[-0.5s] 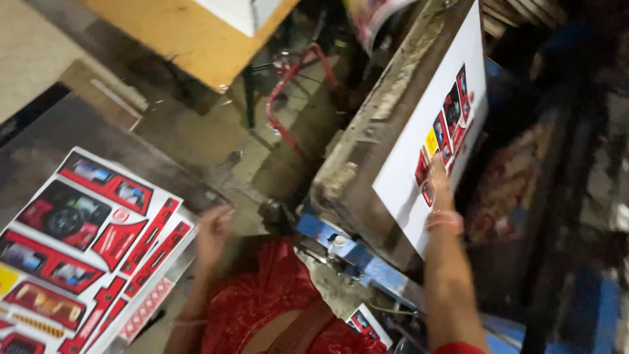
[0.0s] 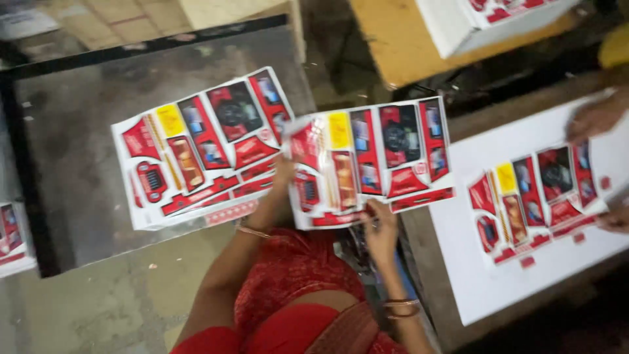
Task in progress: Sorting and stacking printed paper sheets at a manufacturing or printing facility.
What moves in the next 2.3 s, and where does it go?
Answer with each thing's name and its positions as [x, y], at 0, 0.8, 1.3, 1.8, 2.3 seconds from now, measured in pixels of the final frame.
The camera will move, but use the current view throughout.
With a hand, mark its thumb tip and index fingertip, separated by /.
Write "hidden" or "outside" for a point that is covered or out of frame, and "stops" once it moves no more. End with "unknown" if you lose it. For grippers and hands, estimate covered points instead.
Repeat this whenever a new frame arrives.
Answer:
red car sticker sheet: [371, 162] [235, 163] [225, 163] [213, 146] [213, 146]
red car sticker sheet: [534, 202] hidden hidden hidden [427, 160]
left hand: [302, 158]/[299, 159] [158, 132]/[151, 127] [149, 111]/[143, 113] [318, 170]/[322, 163] [377, 166]/[378, 161]
right hand: [362, 213]/[370, 202] [273, 156]/[295, 134] [293, 189]/[299, 161] outside/[607, 335] [366, 180]/[375, 167]

